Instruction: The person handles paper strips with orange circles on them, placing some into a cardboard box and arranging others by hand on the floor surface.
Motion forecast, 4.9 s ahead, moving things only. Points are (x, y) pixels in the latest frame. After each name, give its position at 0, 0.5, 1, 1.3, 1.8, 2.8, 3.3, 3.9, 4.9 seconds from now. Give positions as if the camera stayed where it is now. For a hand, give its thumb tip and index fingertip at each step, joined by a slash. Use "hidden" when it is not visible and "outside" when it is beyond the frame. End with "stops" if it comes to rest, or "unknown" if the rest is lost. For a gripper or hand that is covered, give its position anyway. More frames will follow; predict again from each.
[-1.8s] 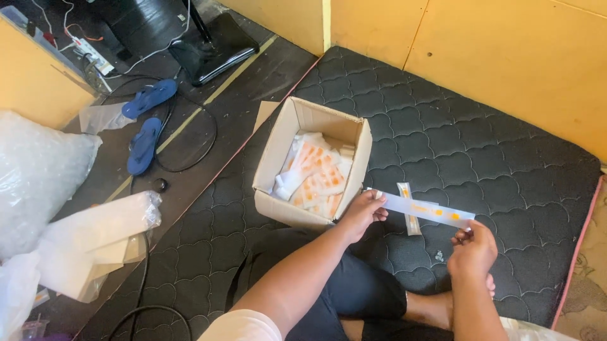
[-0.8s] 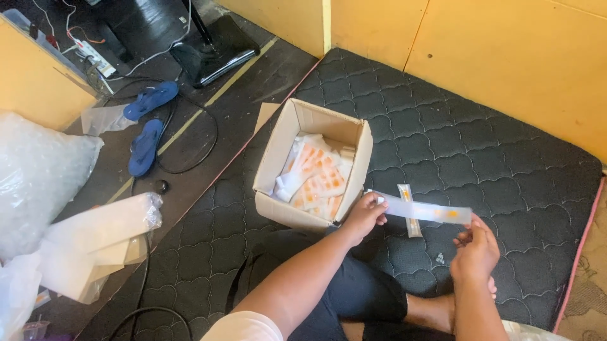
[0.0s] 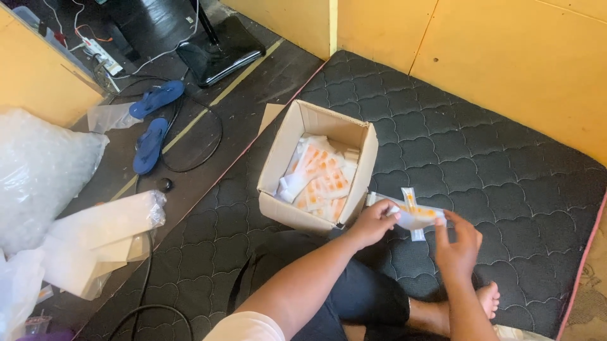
translucent strip with orange circles: (417, 219) (414, 224) (401, 229) (398, 230) (399, 228) (397, 230) (394, 229) (447, 222) (433, 224)
left hand: (398, 215)/(395, 217) (407, 225)/(406, 223) (398, 212)/(395, 214) (393, 206)/(391, 209) (391, 204)/(390, 206) (394, 203)/(394, 206) (393, 203)/(392, 205) (411, 226)/(409, 227) (404, 219)/(404, 221)
right hand: (440, 221)/(444, 212) (419, 224)/(416, 236) (394, 241)/(392, 242) (388, 273)/(389, 272) (392, 279)/(391, 264) (391, 274)/(383, 256) (390, 275)/(384, 256) (414, 225)/(421, 219) (422, 219)/(424, 223)

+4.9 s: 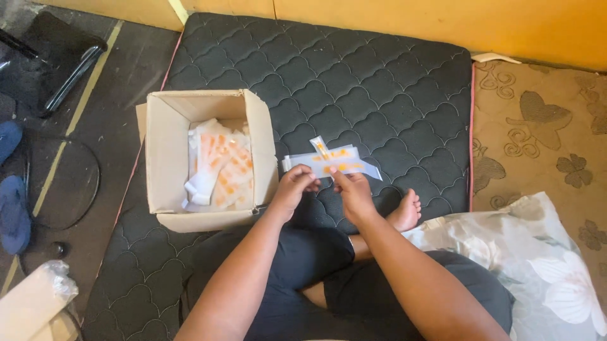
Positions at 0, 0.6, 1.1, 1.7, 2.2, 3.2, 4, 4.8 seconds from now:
translucent strip with orange circles: (341, 168) (334, 158) (334, 157) (334, 157) (335, 157) (315, 168) (322, 184) (314, 202)
left hand: (316, 175)/(316, 176) (290, 165)/(293, 167) (291, 165)/(293, 166) (290, 164)/(294, 165) (290, 165)/(293, 165) (296, 168)/(300, 172) (315, 177)/(318, 180) (288, 166)/(293, 170)
right hand: (330, 168)/(334, 170) (372, 152)/(369, 148) (375, 152)/(368, 146) (379, 153)/(368, 146) (379, 152)/(368, 146) (338, 163)/(341, 153) (324, 176)/(320, 184) (326, 237)/(322, 234)

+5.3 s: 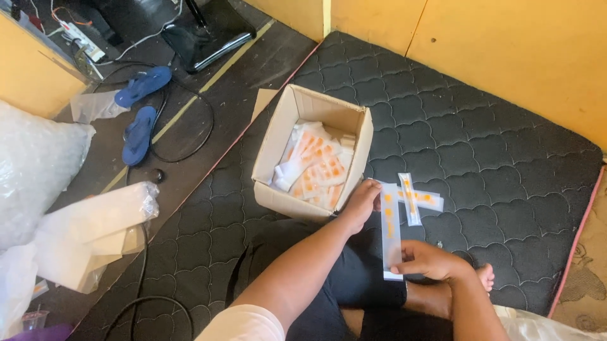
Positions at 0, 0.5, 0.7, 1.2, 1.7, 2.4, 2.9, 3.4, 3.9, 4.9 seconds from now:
translucent strip with orange circles: (391, 231) (391, 230) (392, 230) (440, 212) (442, 202) (430, 199) (429, 199) (430, 199) (433, 203) (422, 199)
left hand: (379, 186)/(382, 193) (380, 186)/(383, 191) (382, 186)/(385, 189) (412, 215)/(408, 211) (399, 202)/(399, 199) (393, 194)/(393, 193) (391, 193)/(392, 193) (393, 193)/(392, 192) (397, 191)/(394, 191) (389, 192)/(389, 189)
right hand: (390, 271)/(388, 264) (391, 271)/(384, 262) (393, 269)/(388, 259) (412, 209)/(416, 208) (432, 206)/(434, 207) (480, 214)/(473, 211) (481, 214)/(473, 212) (481, 214)/(473, 211) (472, 207)/(432, 207) (448, 206)/(447, 212)

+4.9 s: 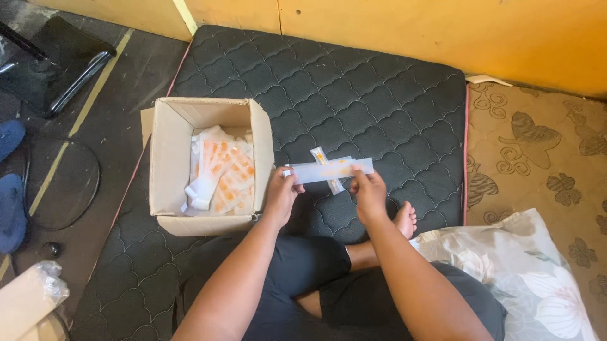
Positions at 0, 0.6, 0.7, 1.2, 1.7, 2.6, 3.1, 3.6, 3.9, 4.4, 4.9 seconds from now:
translucent strip with orange circles: (329, 170) (325, 171) (326, 171) (325, 171) (324, 171) (322, 185) (309, 193) (310, 194) (309, 194) (334, 177) (342, 175)
left hand: (297, 176)/(296, 172) (291, 173)/(291, 170) (291, 172)/(291, 169) (290, 171)/(290, 169) (290, 172)/(290, 169) (317, 184)/(316, 185) (298, 170)/(299, 173) (299, 171)/(299, 173) (299, 171)/(300, 173) (309, 173)/(314, 179) (323, 188)/(320, 190)
right hand: (353, 168)/(354, 173) (367, 167)/(365, 166) (367, 167)/(365, 166) (367, 168)/(365, 167) (364, 167)/(363, 164) (321, 186)/(322, 192) (315, 235)/(310, 227) (314, 239)/(309, 229) (314, 238)/(308, 228) (313, 188)/(318, 180) (319, 184)/(324, 179)

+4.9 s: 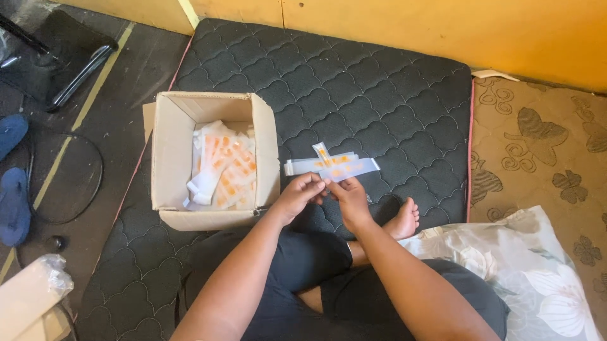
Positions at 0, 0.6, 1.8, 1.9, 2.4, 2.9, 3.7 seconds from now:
translucent strip with orange circles: (345, 170) (337, 163) (334, 164) (334, 164) (335, 163) (335, 161) (331, 186)
left hand: (325, 184)/(323, 186) (297, 172)/(295, 176) (290, 169)/(290, 171) (290, 168)/(291, 171) (291, 165)/(293, 166) (290, 162)/(294, 164) (318, 178)/(320, 186)
right hand: (321, 180)/(327, 175) (362, 162)/(362, 164) (368, 162)/(367, 164) (368, 162)/(368, 164) (368, 162)/(368, 164) (368, 162)/(370, 162) (330, 175)/(332, 189)

